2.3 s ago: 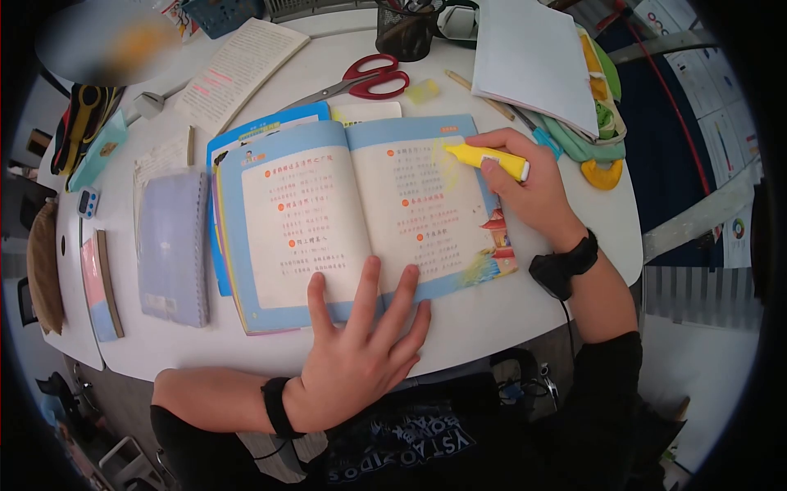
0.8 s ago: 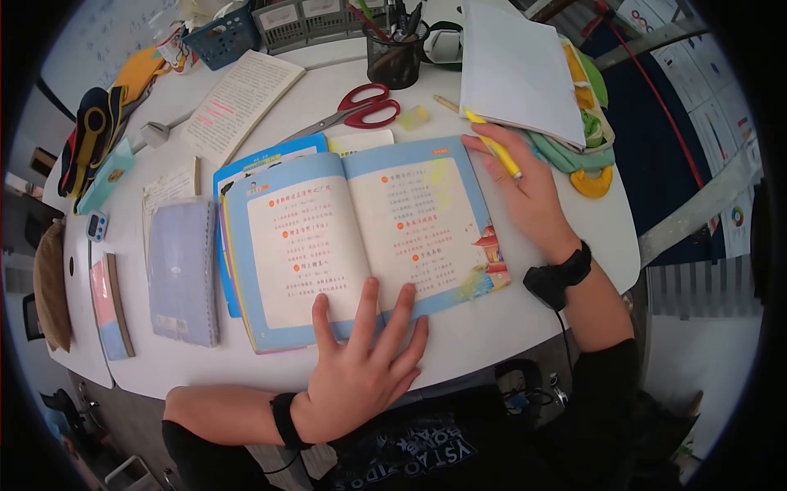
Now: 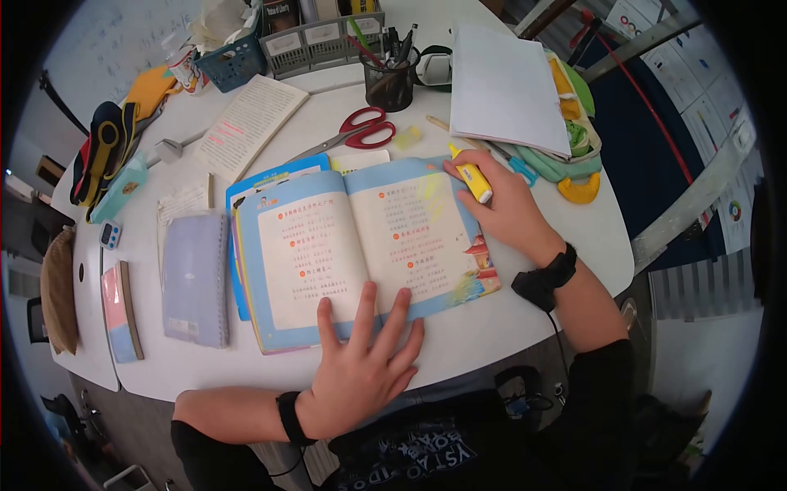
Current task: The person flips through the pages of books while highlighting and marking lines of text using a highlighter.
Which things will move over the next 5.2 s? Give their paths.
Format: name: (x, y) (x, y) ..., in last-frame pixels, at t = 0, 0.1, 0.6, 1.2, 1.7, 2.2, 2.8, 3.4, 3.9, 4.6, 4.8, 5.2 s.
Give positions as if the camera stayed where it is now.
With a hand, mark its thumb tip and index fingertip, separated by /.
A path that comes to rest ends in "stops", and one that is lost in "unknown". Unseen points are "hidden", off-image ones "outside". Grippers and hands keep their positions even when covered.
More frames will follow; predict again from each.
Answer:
yellow highlighter: (472, 177) (479, 176) (430, 281) (493, 173) (466, 184) (502, 175) (422, 280) (430, 283) (440, 287) (429, 267) (432, 264) (434, 271)
poetry book with light blue page borders: (362, 250) (361, 251) (348, 264) (361, 261) stops
left hand: (408, 372)/(414, 329) (408, 373)/(413, 329) (421, 406)/(442, 391) (418, 381)/(423, 326) (408, 375)/(418, 323) (402, 399)/(427, 335) (400, 380)/(420, 331) (402, 352)/(415, 322) stops
right hand: (464, 192)/(459, 161) (469, 188)/(467, 160) (434, 321)/(414, 290) (473, 194)/(477, 165) (455, 216)/(450, 182) (482, 192)/(480, 159) (418, 300)/(402, 273) (426, 297)/(411, 276) (438, 299)/(424, 287) (428, 279)/(412, 260) (429, 277)/(414, 256) (433, 284)/(415, 266)

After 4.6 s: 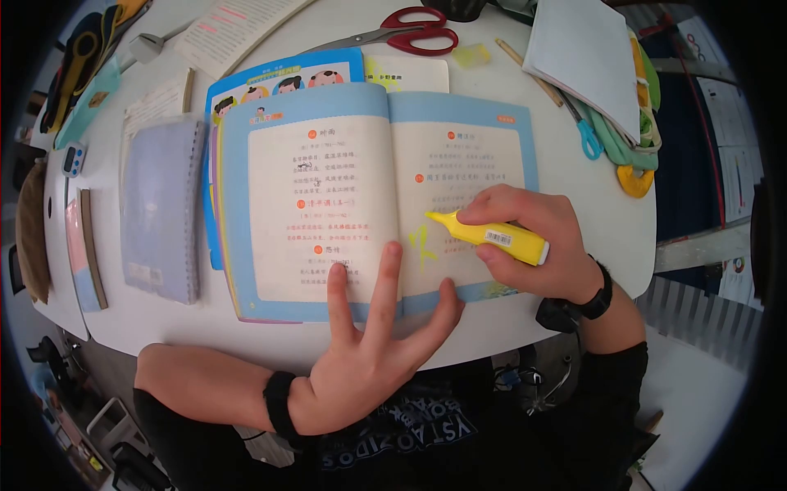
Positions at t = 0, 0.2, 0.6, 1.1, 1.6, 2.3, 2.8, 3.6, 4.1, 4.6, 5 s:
yellow highlighter: (491, 236) (493, 231) (495, 242) (494, 241) (498, 253) (505, 260) (576, 158) (526, 172) (511, 222) (498, 290) (499, 286)
right hand: (483, 249)/(472, 221) (484, 246)/(474, 216) (487, 257)/(473, 231) (488, 255)/(474, 229) (489, 258)/(475, 238) (502, 268)/(485, 254) (561, 173)/(574, 127) (517, 188)/(508, 148) (508, 238)/(502, 213) (498, 304)/(485, 281) (498, 297)/(484, 274)

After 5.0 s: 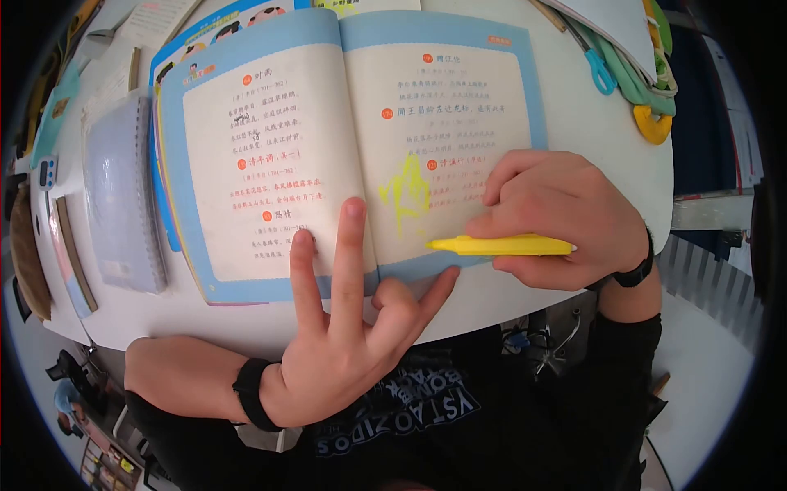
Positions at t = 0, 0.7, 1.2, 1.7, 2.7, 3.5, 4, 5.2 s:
yellow highlighter: (502, 245) (511, 214) (509, 219) (521, 226) (524, 232) (538, 217) (530, 234) (541, 246)
right hand: (501, 258)/(481, 230) (510, 235)/(488, 203) (514, 234)/(493, 210) (524, 243)/(501, 221) (527, 254)/(505, 223) (544, 231)/(519, 207) (537, 234)/(512, 223) (547, 246)/(524, 236)

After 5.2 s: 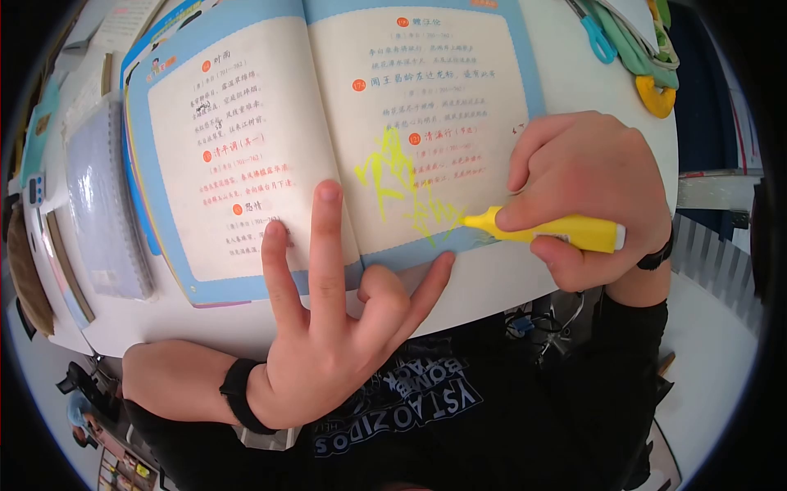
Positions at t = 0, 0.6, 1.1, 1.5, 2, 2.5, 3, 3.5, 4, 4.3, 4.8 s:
yellow highlighter: (545, 228) (542, 234) (539, 240) (565, 233) (541, 150) (539, 183) (559, 201) (546, 166) (562, 189) (563, 214) (559, 70)
left hand: (385, 309)/(443, 250) (385, 307)/(443, 249) (386, 302)/(443, 249) (385, 302)/(442, 249) (383, 322)/(435, 253) stops
right hand: (552, 228)/(525, 218) (546, 238)/(519, 225) (544, 235)/(516, 217) (566, 241)/(549, 221) (560, 180)/(523, 135) (537, 208)/(519, 183) (555, 212)/(534, 194) (551, 191)/(528, 162) (565, 200)/(545, 179) (557, 237)/(530, 214) (559, 74)/(525, 44)

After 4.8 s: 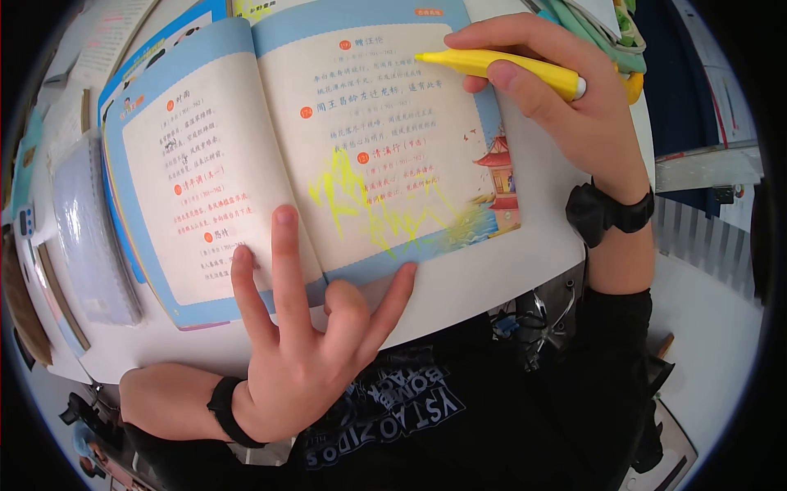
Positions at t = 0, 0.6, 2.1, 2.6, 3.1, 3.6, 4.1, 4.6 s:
yellow highlighter: (503, 69) (523, 101) (522, 15) (512, 29) (575, 46) (482, 58) outside (521, 1)
poetry book with light blue page borders: (284, 153) (284, 153) (284, 153) (284, 153) (269, 140) (280, 148) stops
left hand: (360, 333)/(398, 266) (359, 334)/(397, 265) (352, 323)/(406, 265) (377, 331)/(406, 273) (373, 346)/(398, 302) (392, 357)/(397, 281) (381, 332)/(394, 265) (351, 351)/(368, 270)
right hand: (503, 73)/(467, 47) (513, 100)/(483, 87) (515, 25)/outside (506, 49)/(483, 14) (520, 87)/(529, 32) (429, 140)/(453, 66) outside (498, 12)/outside

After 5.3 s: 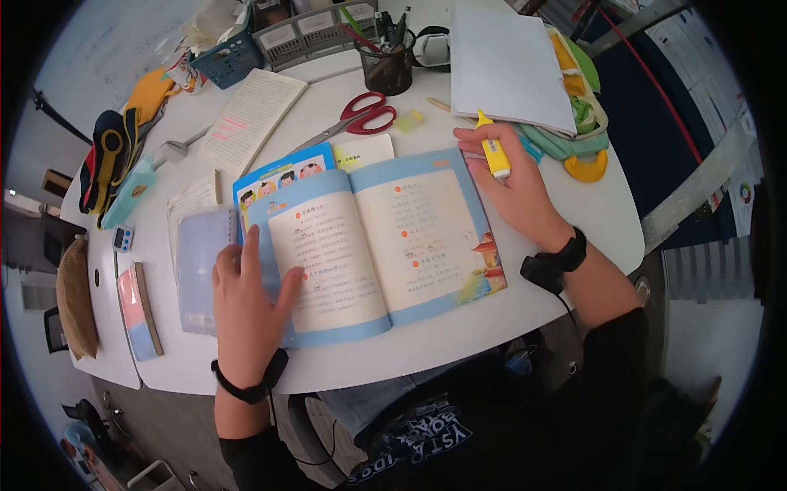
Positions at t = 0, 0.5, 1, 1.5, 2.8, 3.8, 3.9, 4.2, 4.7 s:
yellow highlighter: (493, 149) (479, 149) (484, 164) (481, 162) (504, 146) (486, 159) (486, 160) (438, 242) (463, 183)
poetry book with light blue page borders: (371, 250) (366, 254) (368, 278) (384, 297) (392, 273) (391, 266) (392, 268) (382, 289) (395, 265)
left hand: (294, 275)/(253, 229) (295, 295)/(263, 238) (281, 278)/(255, 244) (275, 252)/(254, 229) (246, 249)/(276, 233) (271, 250)/(285, 254) (272, 250)/(286, 248) (265, 259)/(297, 251) (253, 248)/(277, 234)
right hand: (476, 164)/(473, 140) (462, 171)/(460, 145) (462, 200)/(469, 156) (534, 173)/(484, 156) (484, 176)/(488, 149) (478, 188)/(476, 160) (496, 189)/(480, 159) (450, 319)/(431, 258) (458, 233)/(446, 189)

